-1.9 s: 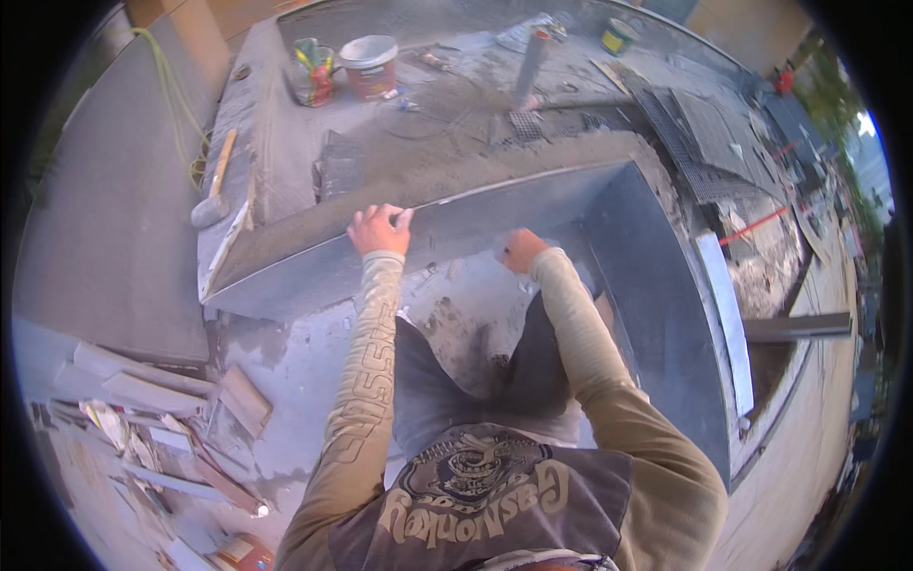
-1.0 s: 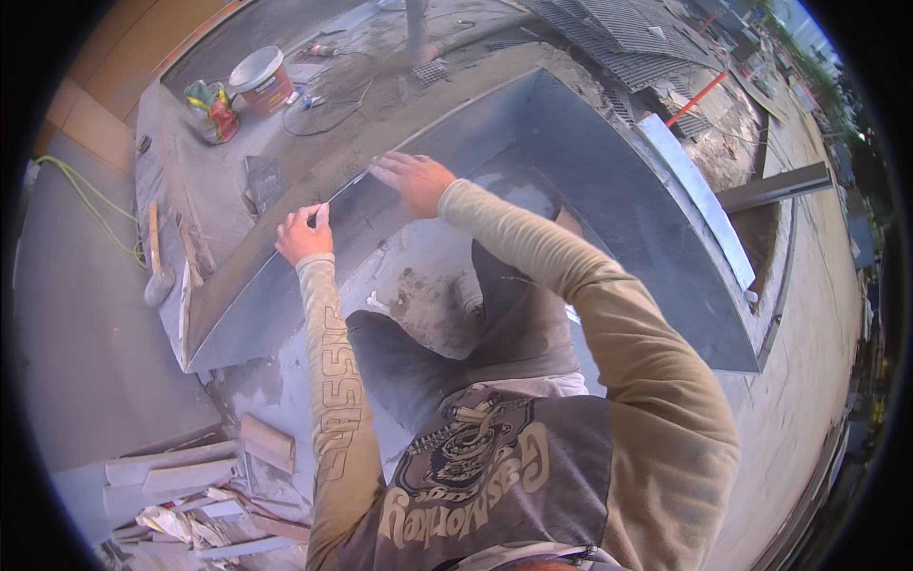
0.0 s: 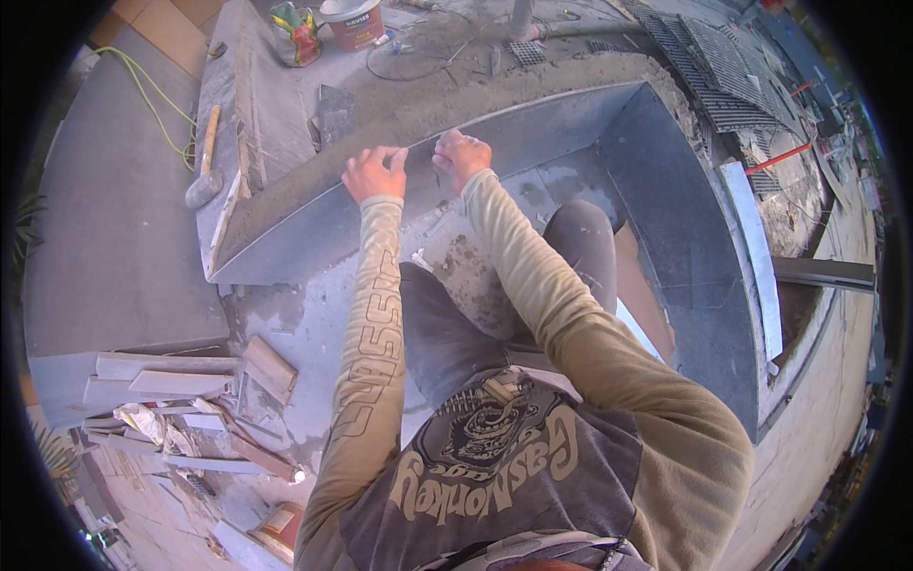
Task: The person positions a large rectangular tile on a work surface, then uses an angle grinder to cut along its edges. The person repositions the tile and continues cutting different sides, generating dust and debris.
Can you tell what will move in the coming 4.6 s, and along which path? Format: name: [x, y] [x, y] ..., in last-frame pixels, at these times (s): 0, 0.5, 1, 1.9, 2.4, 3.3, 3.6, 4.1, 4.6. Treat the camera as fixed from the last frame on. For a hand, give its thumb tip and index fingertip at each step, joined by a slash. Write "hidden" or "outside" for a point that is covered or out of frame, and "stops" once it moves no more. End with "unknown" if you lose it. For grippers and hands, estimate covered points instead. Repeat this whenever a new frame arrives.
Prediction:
small white strip of tape: [441, 140] [529, 122] hidden hidden hidden hidden hidden hidden hidden
left hand: [403, 154]/[395, 155] [398, 154]/[390, 155] [401, 154]/[398, 153] [406, 154]/[405, 151] [334, 196]/[302, 223] [343, 182]/[310, 224] [328, 191]/[299, 230] [328, 207]/[299, 231] [321, 210]/[301, 235]
right hand: [445, 135]/[443, 136] [539, 132]/[543, 132] [694, 208]/[688, 200] [479, 159]/[454, 116] [480, 160]/[453, 112] [486, 170]/[464, 126] [477, 91]/[467, 77] [474, 66]/[465, 60] [471, 68]/[465, 64]

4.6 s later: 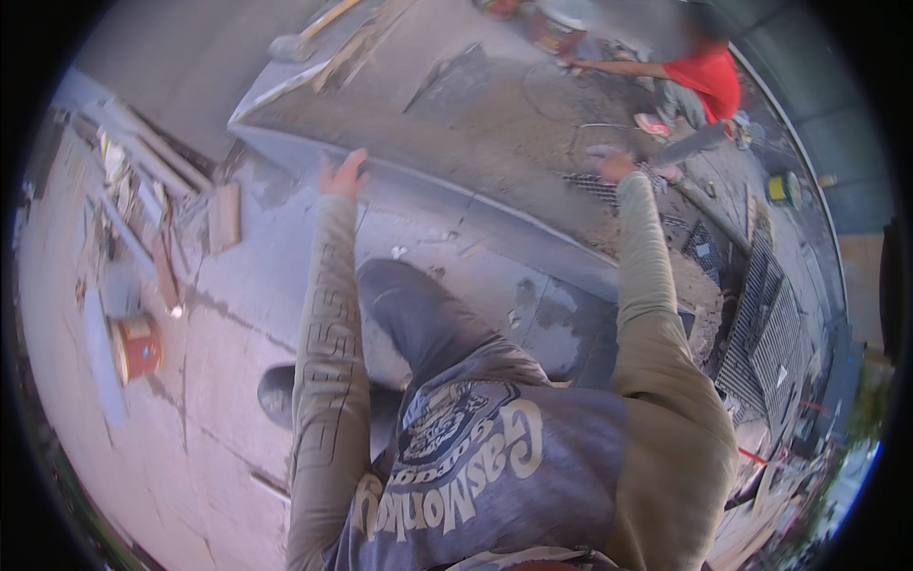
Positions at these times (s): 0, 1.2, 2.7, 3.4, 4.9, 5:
orange and grey corded angle grinder: hidden hidden [720, 46] [336, 184] [300, 209] [307, 212]
left hand: [357, 154]/[331, 153] [360, 152]/[324, 151] [354, 180]/[357, 165] [303, 163]/[310, 161] [288, 201]/[292, 186] [293, 199]/[298, 183]
right hand: [586, 161]/[587, 152] [696, 57]/[698, 56] [683, 55]/[710, 47] [391, 204]/[359, 143] [351, 242]/[347, 207] [355, 240]/[350, 203]

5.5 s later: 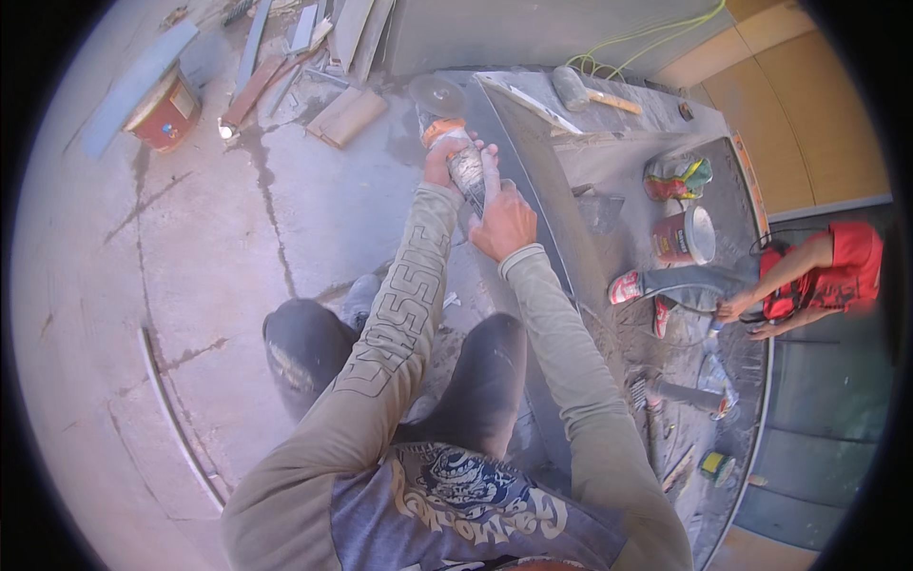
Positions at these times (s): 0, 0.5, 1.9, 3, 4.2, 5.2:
orange and grey corded angle grinder: [462, 161] [448, 141] [469, 145] stops
left hand: [461, 144]/[472, 137] [451, 123]/[465, 121] [473, 125]/[483, 125] stops
right hand: [479, 214]/[494, 151] [464, 192]/[465, 136] [488, 197]/[482, 141] stops

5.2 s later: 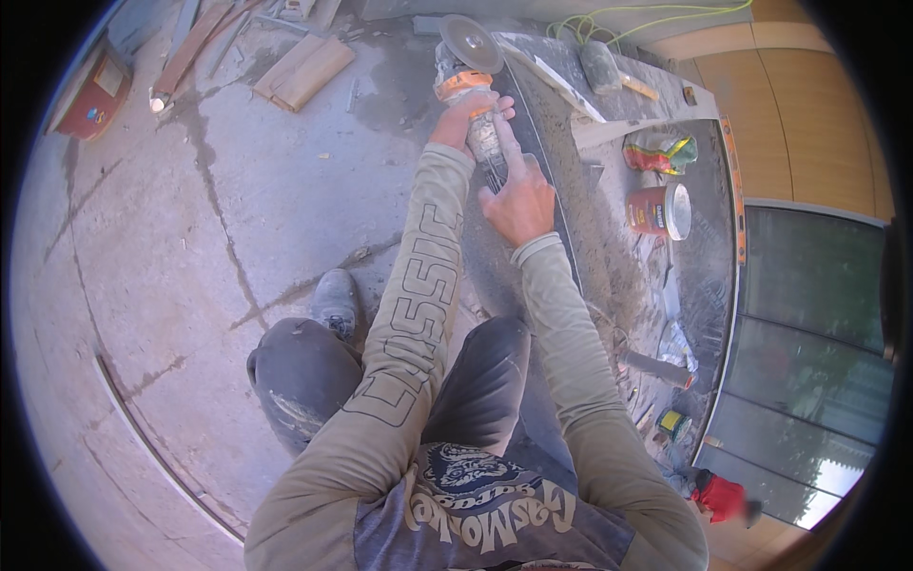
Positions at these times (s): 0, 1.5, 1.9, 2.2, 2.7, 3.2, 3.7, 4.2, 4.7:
orange and grey corded angle grinder: [478, 121] [482, 135] [483, 136] [485, 139] [487, 146] [487, 144] [486, 133] [485, 128] [483, 125]
left hand: [486, 97]/[494, 94] [491, 112]/[496, 108] [494, 111]/[499, 107] [495, 115]/[499, 110] [496, 120]/[501, 115] [499, 119]/[502, 116] [497, 111]/[501, 110] [496, 105]/[497, 103] [494, 102]/[496, 100]
right hand: [494, 191]/[504, 119] [498, 207]/[510, 135] [500, 205]/[512, 135] [501, 211]/[515, 140] [505, 215]/[516, 145] [505, 215]/[517, 143] [502, 207]/[515, 136] [500, 202]/[513, 130] [498, 199]/[510, 125]

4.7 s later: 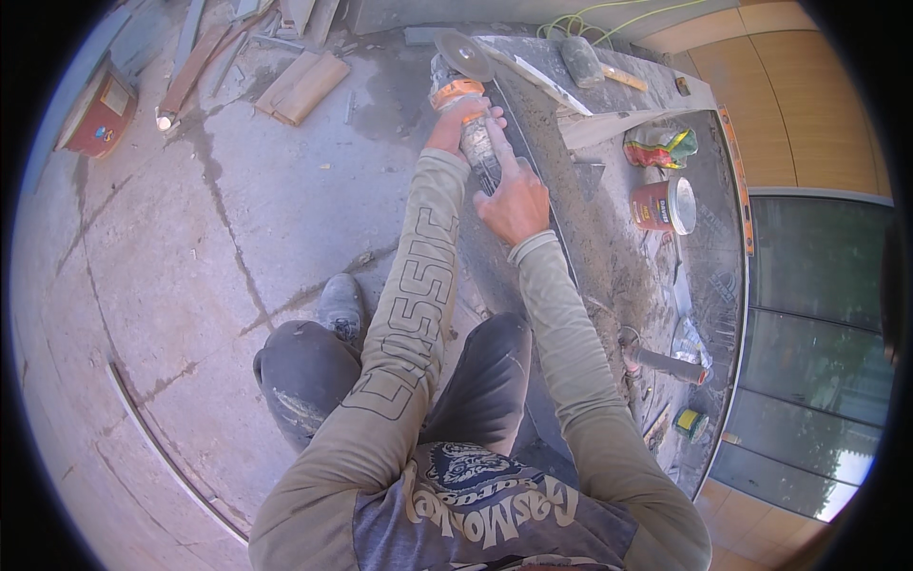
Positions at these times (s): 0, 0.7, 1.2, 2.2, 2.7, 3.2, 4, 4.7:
orange and grey corded angle grinder: [471, 126] [475, 140] [480, 147] [488, 166] [488, 160] [492, 175] [501, 189] [507, 209]
left hand: [481, 102]/[484, 101] [480, 114]/[487, 114] [486, 121]/[490, 119] [494, 142]/[501, 139] [494, 136]/[500, 133] [501, 150]/[506, 144] [508, 166]/[513, 159] [514, 184]/[520, 177]
right hand: [490, 195]/[496, 123] [491, 208]/[502, 137] [498, 216]/[507, 146] [503, 237]/[515, 168] [502, 232]/[514, 163] [508, 245]/[522, 175] [513, 261]/[529, 193] [520, 278]/[536, 212]

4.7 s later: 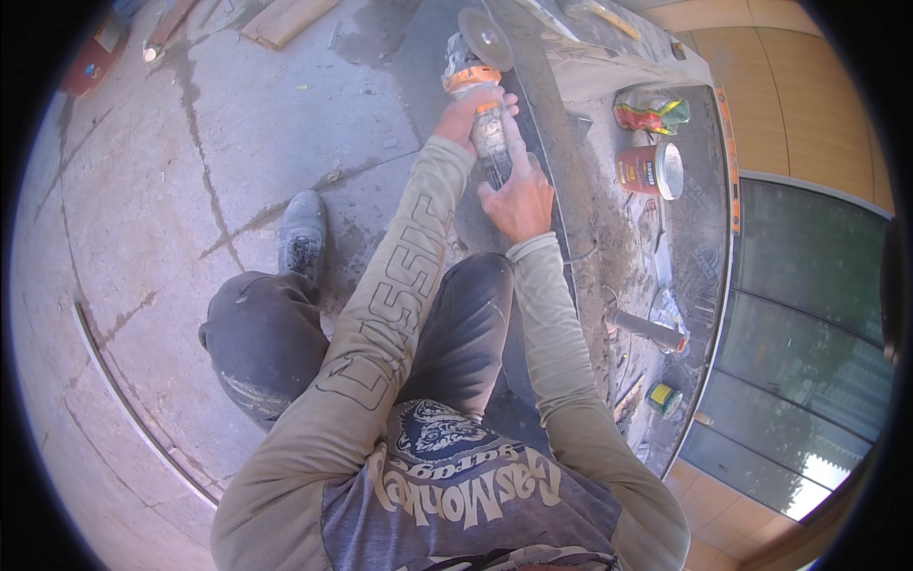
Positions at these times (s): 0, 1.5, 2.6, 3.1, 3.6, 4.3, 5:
orange and grey corded angle grinder: [484, 114] [494, 148] [426, 116] [411, 97] [495, 162] [500, 206] [499, 205]
left hand: [493, 92]/[500, 91] [504, 126]/[510, 121] [427, 81]/[444, 79] [400, 66]/[415, 65] [490, 124]/[499, 122] [500, 170]/[507, 168] [499, 169]/[510, 173]
right hand: [494, 186]/[514, 114] [506, 220]/[527, 153] [454, 190]/[457, 114] [568, 232]/[568, 203] [673, 328]/[676, 317] [657, 367]/[660, 370] [683, 455]/[685, 458]

